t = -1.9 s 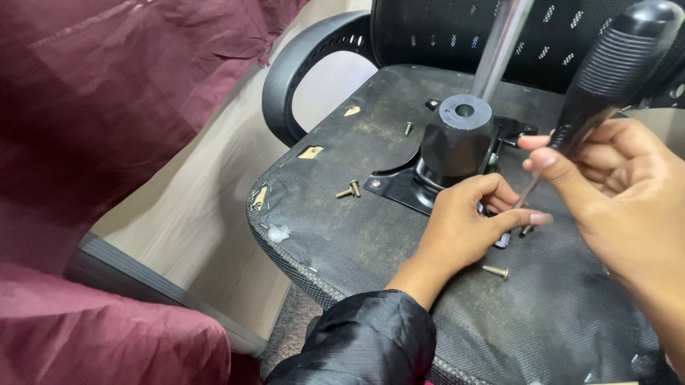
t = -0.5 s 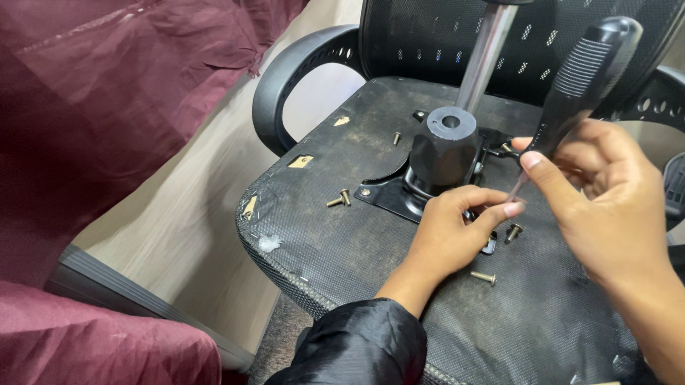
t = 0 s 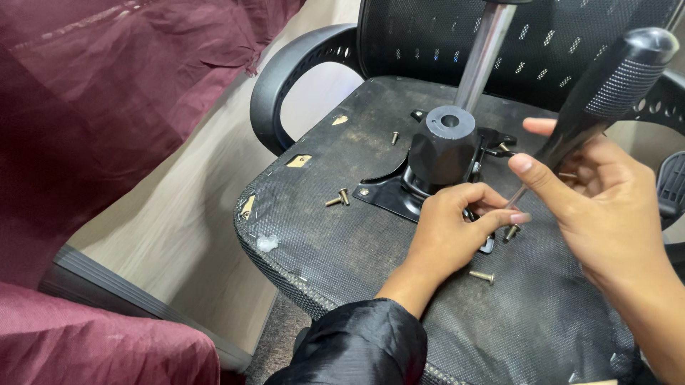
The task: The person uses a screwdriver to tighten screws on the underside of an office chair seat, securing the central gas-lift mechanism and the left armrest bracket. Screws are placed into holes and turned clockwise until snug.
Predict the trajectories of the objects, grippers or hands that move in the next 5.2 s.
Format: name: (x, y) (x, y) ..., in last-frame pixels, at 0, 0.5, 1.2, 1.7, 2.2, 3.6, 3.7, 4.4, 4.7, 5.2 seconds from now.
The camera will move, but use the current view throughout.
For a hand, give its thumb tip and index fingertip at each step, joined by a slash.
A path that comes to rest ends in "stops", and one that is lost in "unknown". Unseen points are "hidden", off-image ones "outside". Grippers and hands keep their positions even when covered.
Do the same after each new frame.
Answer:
black-handled screwdriver: (565, 139) (553, 132) (566, 136) (544, 136) (567, 130) (554, 139) (554, 137) (561, 141) (563, 139) (552, 134)
left hand: (521, 217)/(508, 214) (518, 212)/(513, 205) (516, 221)/(507, 211) (521, 222)/(516, 213) (515, 214)/(513, 209) (521, 231)/(508, 220) (521, 228)/(512, 213) (522, 232)/(503, 221) (522, 217)/(510, 212) (519, 219)/(501, 216)
right hand: (517, 164)/(530, 132) (531, 160)/(535, 116) (517, 164)/(530, 141) (522, 170)/(527, 137) (540, 157)/(538, 131) (523, 166)/(541, 136) (529, 163)/(541, 137) (522, 168)/(538, 133) (536, 158)/(538, 128) (525, 162)/(527, 142)

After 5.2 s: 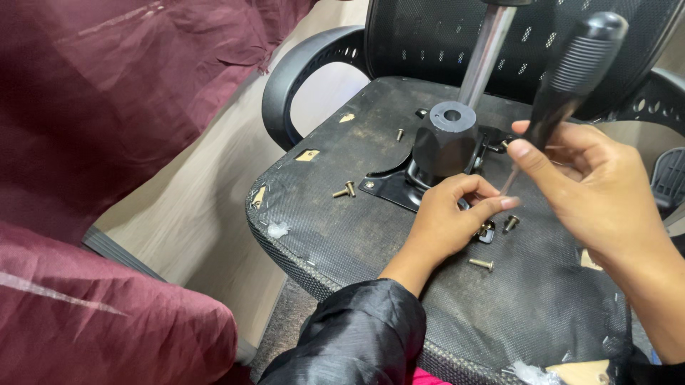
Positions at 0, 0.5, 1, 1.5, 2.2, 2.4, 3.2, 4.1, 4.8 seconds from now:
black-handled screwdriver: (543, 124) (551, 122) (539, 123) (554, 124) (549, 124) (555, 123) (542, 121) (553, 130) (521, 121)
left hand: (513, 205)/(496, 204) (513, 211)/(509, 206) (516, 214)/(499, 209) (515, 208)/(503, 205) (514, 208)/(509, 200) (513, 205)/(507, 198) (515, 212)/(513, 202) (517, 215)/(501, 212) (512, 210)/(494, 208)
right hand: (517, 150)/(520, 133) (522, 143)/(527, 118) (528, 146)/(527, 126) (523, 146)/(529, 129) (543, 143)/(542, 110) (534, 141)/(541, 106) (525, 148)/(527, 120) (513, 152)/(534, 116) (514, 151)/(527, 129)

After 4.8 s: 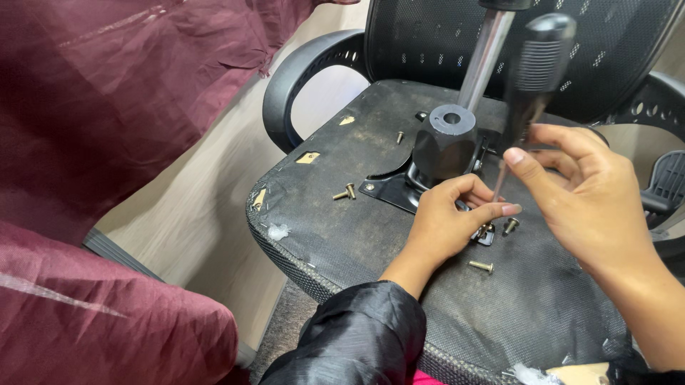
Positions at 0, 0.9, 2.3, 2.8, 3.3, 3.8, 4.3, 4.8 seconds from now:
black-handled screwdriver: (519, 124) (528, 121) (553, 124) (547, 125) (539, 123) (537, 123) (543, 124) (545, 124)
left hand: (511, 212)/(493, 210) (507, 208)/(502, 199) (509, 208)/(505, 198) (510, 207)/(502, 199) (510, 209)/(498, 203) (510, 210)/(495, 206) stops
right hand: (512, 154)/(525, 132) (514, 153)/(526, 137) (531, 149)/(536, 118) (517, 162)/(527, 128) (515, 168)/(530, 139) (514, 164)/(537, 136) (515, 164)/(554, 139) (520, 160)/(558, 141)

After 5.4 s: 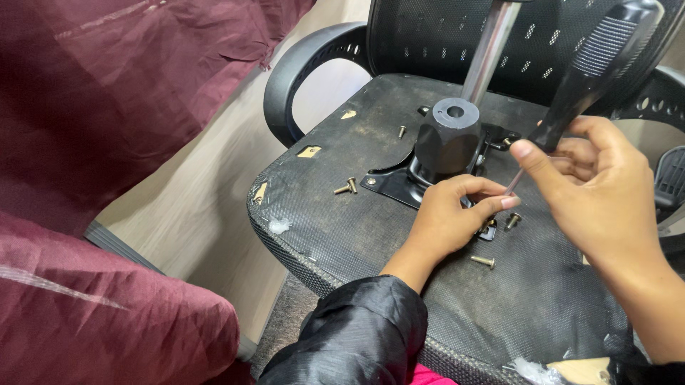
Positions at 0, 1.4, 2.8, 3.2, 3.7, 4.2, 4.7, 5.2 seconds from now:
right hand: (522, 149)/(548, 135) (547, 141)/(555, 121) (529, 146)/(548, 117) (554, 140)/(550, 106) (528, 148)/(535, 123) (541, 142)/(544, 125) (547, 134)/(541, 120) (538, 136)/(548, 120)

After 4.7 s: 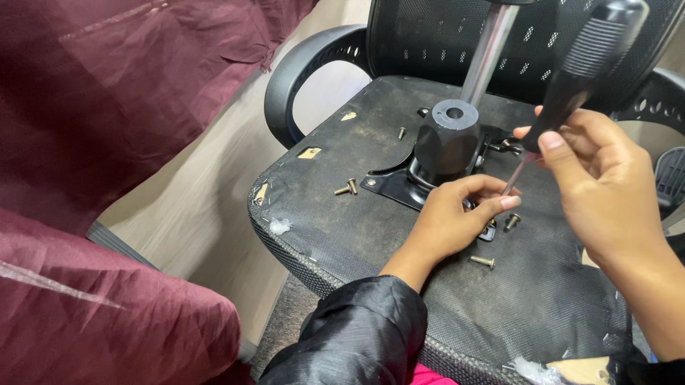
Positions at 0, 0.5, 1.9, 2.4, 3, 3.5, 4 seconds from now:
black-handled screwdriver: (551, 118) (566, 119) (557, 116) (564, 120) (572, 122) stops
left hand: (516, 204)/(512, 196) (516, 210)/(508, 204) (513, 206)/(507, 200) (515, 210)/(503, 206) (515, 210)/(517, 206) (517, 216)/(506, 213) (519, 218)/(500, 215)
right hand: (546, 135)/(539, 121) (537, 137)/(546, 120) (534, 144)/(551, 120) (528, 141)/(552, 119) (553, 136)/(556, 116) (547, 133)/(558, 110) (542, 136)/(555, 120)

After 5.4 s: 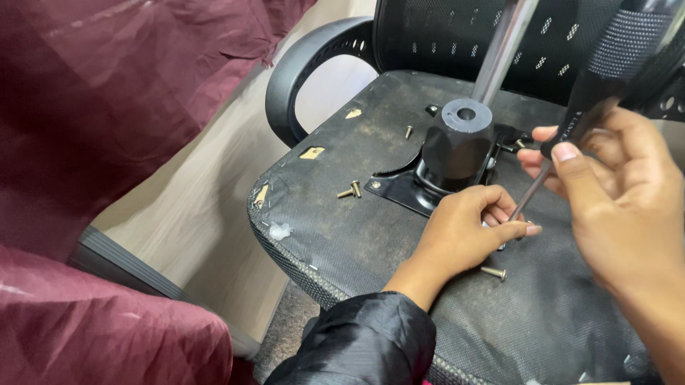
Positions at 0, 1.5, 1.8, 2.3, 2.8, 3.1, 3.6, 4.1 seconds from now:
black-handled screwdriver: (572, 124) (594, 133) (616, 142) (667, 180) (631, 203) (613, 210) stops
brass-coloured screw: hidden (505, 238) (499, 240) (509, 232) (498, 221) (495, 214) (510, 229) (528, 248)
left hand: (537, 235)/(510, 225) (544, 247)/(530, 233) (538, 255)/(522, 243) (515, 231)/(515, 218) (505, 208)/(493, 206) (505, 212)/(506, 196) (536, 247)/(549, 234) (538, 234)/(527, 231)
right hand: (567, 148)/(580, 112) (585, 145)/(587, 118) (615, 147)/(610, 119) outside/(665, 144) (648, 198)/(622, 185) (622, 199)/(600, 189) stops

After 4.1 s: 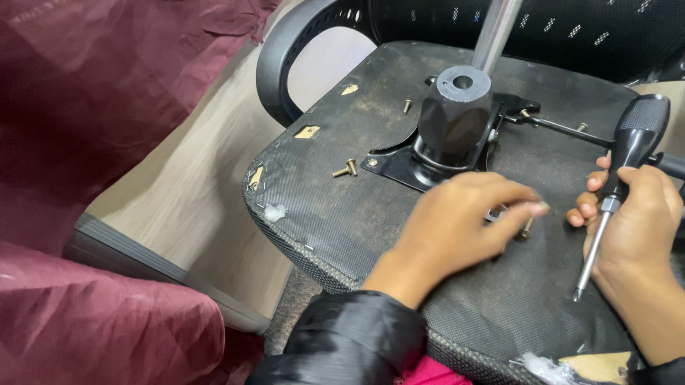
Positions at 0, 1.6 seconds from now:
brass-coloured screw: (528, 226) (459, 171)
left hand: (539, 211)/(527, 208) (435, 206)/(427, 210)

